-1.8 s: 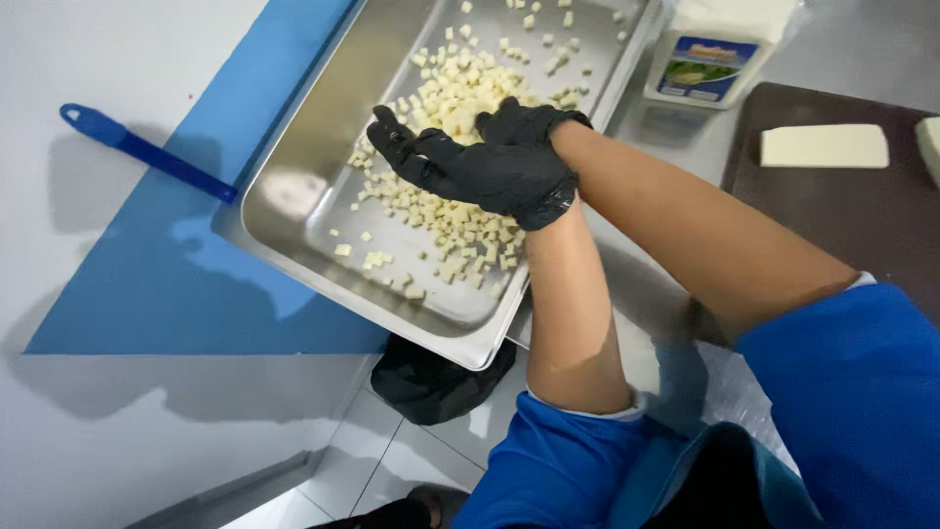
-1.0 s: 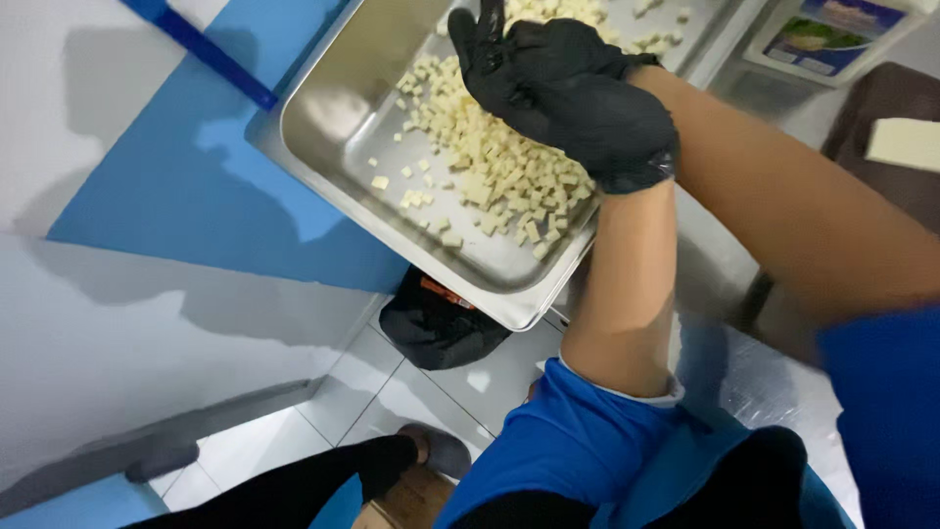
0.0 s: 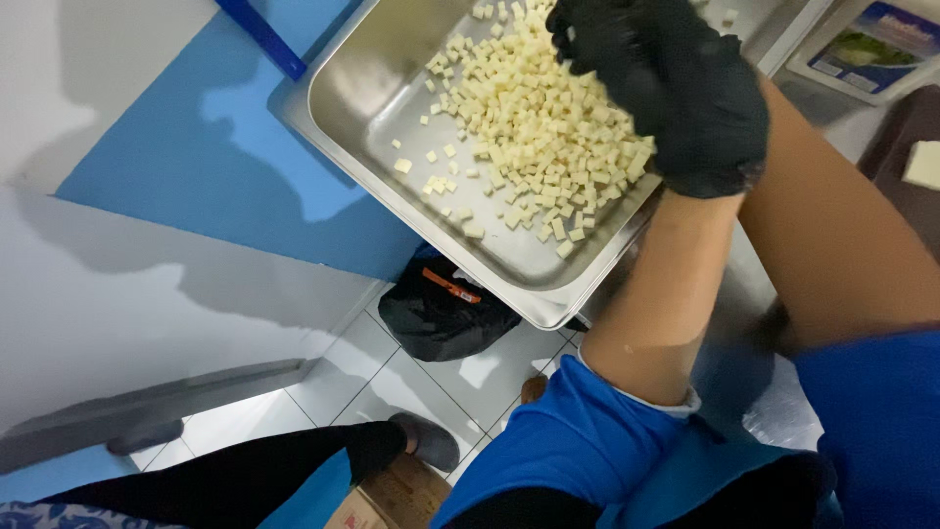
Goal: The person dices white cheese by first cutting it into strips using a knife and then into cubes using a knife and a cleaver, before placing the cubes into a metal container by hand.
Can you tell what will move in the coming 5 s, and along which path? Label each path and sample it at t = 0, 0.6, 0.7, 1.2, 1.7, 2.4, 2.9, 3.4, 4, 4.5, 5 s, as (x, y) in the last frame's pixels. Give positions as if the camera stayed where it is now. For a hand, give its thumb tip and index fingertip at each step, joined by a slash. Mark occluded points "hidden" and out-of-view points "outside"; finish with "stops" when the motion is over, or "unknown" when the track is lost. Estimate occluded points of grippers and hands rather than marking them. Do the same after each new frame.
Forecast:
white cheese slab, cut into strips: (925, 165) (925, 165) (925, 165) (925, 165) (925, 165) (925, 165) (925, 165) outside outside (914, 420) (914, 420)
left hand: (688, 21)/outside (813, 11)/outside (821, 2)/outside (815, 4)/outside outside (820, 9)/outside (777, 62)/outside outside (926, 406)/outside outside outside
right hand: (586, 50)/(600, 13) (777, 24)/outside (771, 26)/outside (726, 50)/outside (655, 92)/(649, 36) (645, 54)/outside outside outside outside outside outside

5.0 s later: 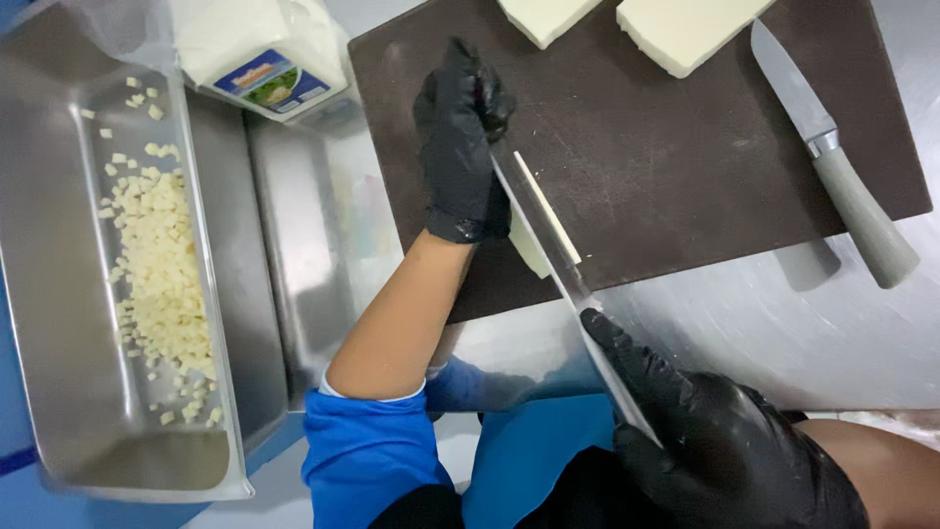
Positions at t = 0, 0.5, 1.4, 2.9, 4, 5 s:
steel cleaver: (546, 235) (535, 235) (543, 228) (555, 185) (578, 257) (562, 176)
left hand: (452, 57)/(473, 107) (444, 69)/(470, 109) (486, 91)/(502, 81) (488, 192)/(451, 131) (571, 148)/(574, 107) (481, 178)/(465, 132)
right hand: (633, 435)/(605, 331) (631, 419)/(605, 335) (634, 398)/(610, 335) (672, 379)/(661, 340) (655, 358)/(623, 310) (661, 336)/(649, 300)

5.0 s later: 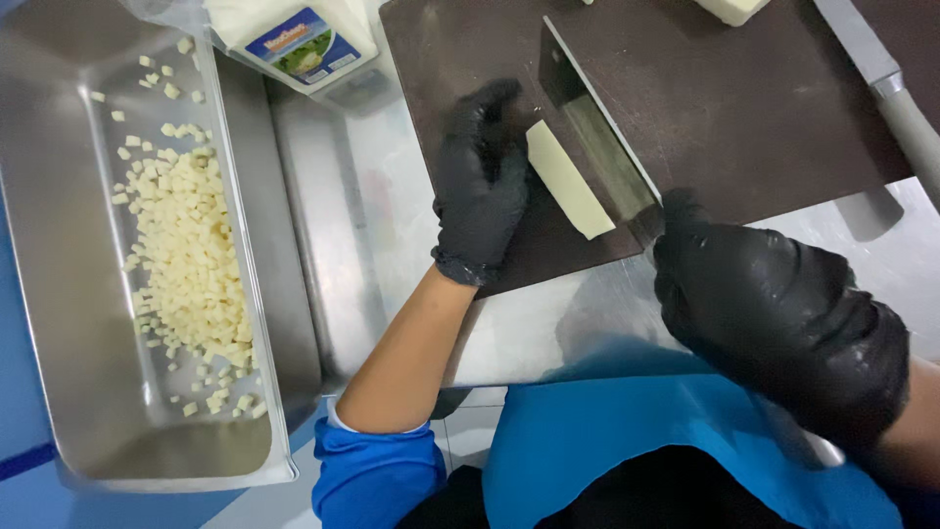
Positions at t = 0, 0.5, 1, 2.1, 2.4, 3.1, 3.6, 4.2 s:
white cheese slab, cut into strips: (568, 179) (568, 179) (568, 179) (550, 188) (552, 191) (552, 191) (552, 191) (541, 180)
steel cleaver: (599, 140) (580, 154) (597, 202) (583, 154) (584, 141) (580, 195) (586, 218) (569, 147)
left hand: (522, 138)/(508, 89) (527, 134)/(509, 78) (599, 66)/(601, 14) (550, 170)/(519, 125) (509, 151)/(485, 98) (550, 103)/(544, 45) (596, 106)/(599, 56) (551, 182)/(537, 150)
right hand: (704, 299)/(690, 263) (687, 311)/(652, 258) (682, 312)/(640, 252) (685, 265)/(672, 201) (703, 263)/(700, 222) (657, 299)/(621, 234) (645, 291)/(622, 238) (664, 260)/(650, 207)

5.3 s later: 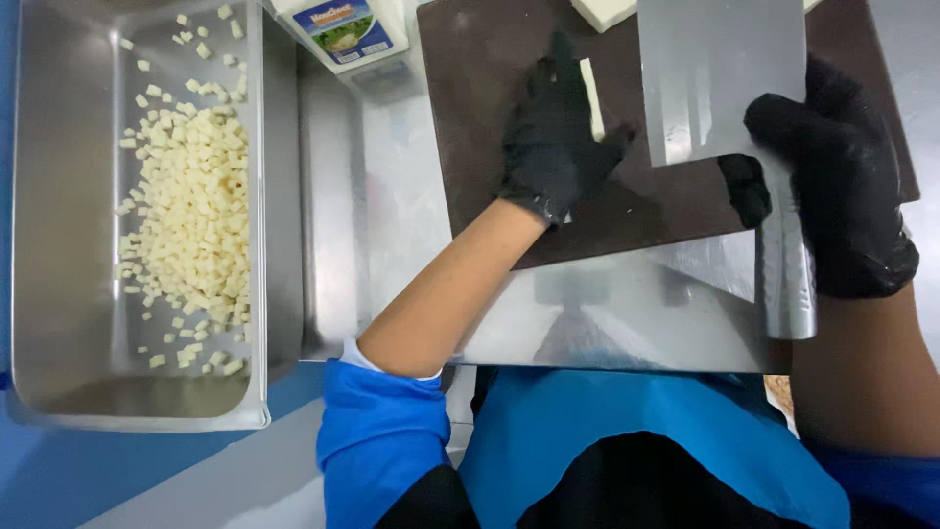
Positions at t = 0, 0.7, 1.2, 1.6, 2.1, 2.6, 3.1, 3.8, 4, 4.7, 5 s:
white cheese slab, cut into strips: (592, 100) (675, 70) (675, 70) (675, 70) (675, 70) (675, 70) (675, 70) (675, 70) (615, 191) (622, 206) (554, 218)
steel cleaver: (723, 73) outside outside outside outside outside outside outside outside outside outside
stack of white cheese slices: hidden hidden outside outside hidden hidden outside (509, 54) (488, 64) stops
left hand: (625, 131)/(557, 41) outside outside outside outside unknown
right hand: (760, 112)/(745, 67) outside outside outside outside outside/(926, 222) outside outside outside outside outside

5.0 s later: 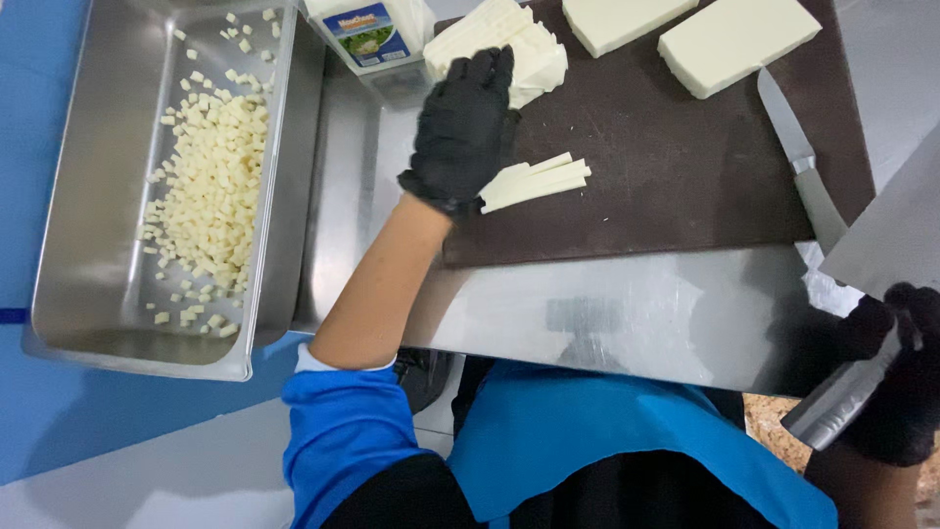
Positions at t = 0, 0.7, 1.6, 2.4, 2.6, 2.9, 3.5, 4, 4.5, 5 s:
steel cleaver: (896, 232) (903, 236) (904, 238) (768, 193) (750, 187) (711, 215) (686, 226) (705, 244) (706, 183) (709, 200)
ragged-edged white cheese slice: hidden hidden (544, 80) (694, 188) (737, 203) (737, 203) (737, 203) (737, 203) (697, 206) (691, 219)
left hand: (511, 116)/(505, 58) (502, 109)/(502, 76) (505, 110)/(515, 79) (637, 222)/(646, 170) (654, 185)/(650, 129) (721, 90)/(730, 74) (702, 106)/(716, 63) (734, 129)/(760, 81) (645, 229)/(663, 186) (704, 95)/(698, 80)
right hand: (902, 305)/(919, 284) (913, 304)/(922, 289) (923, 306)/(919, 295) (814, 299)/(813, 261) (808, 321)/(808, 244) (762, 328)/(745, 275) (766, 362)/(749, 299) (754, 356)/(745, 288) (748, 295)/(764, 241) (747, 303)/(763, 248)

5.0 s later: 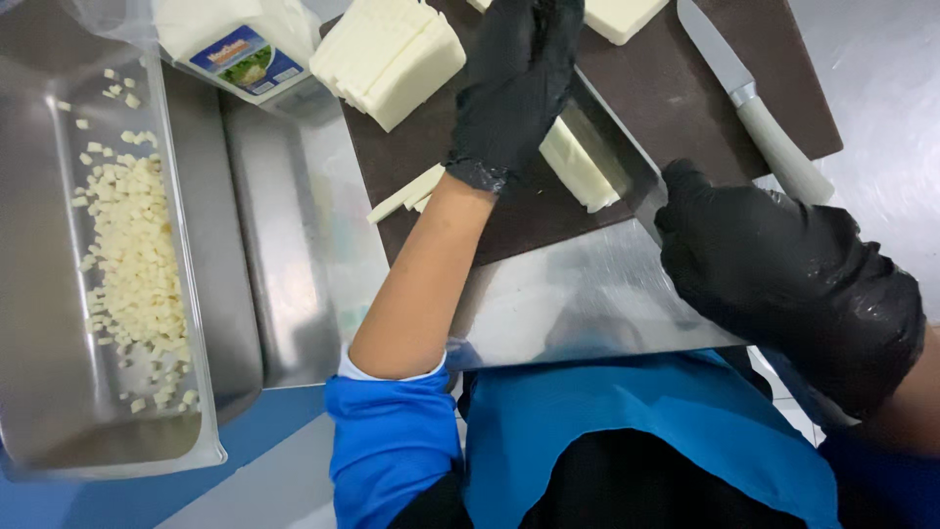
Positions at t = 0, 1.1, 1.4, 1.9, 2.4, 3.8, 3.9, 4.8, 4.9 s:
steel cleaver: (614, 135) (603, 139) (596, 119) (588, 95) (589, 124) (577, 111) (566, 113) (608, 104) (596, 109)
left hand: (569, 19)/(560, 3) (568, 70)/(534, 23) (538, 185)/(562, 134) (527, 150)/(540, 104) (544, 107)/(513, 38) (544, 130)/(536, 106) (553, 184)/(557, 143) (541, 210)/(556, 157) (542, 210)/(557, 157)
right hand: (676, 238)/(682, 174) (670, 258)/(681, 192) (676, 239)/(680, 169) (652, 193)/(659, 174) (671, 217)/(660, 167) (647, 226)/(663, 186) (637, 223)/(641, 181) (669, 199)/(676, 184) (669, 213)/(675, 186)

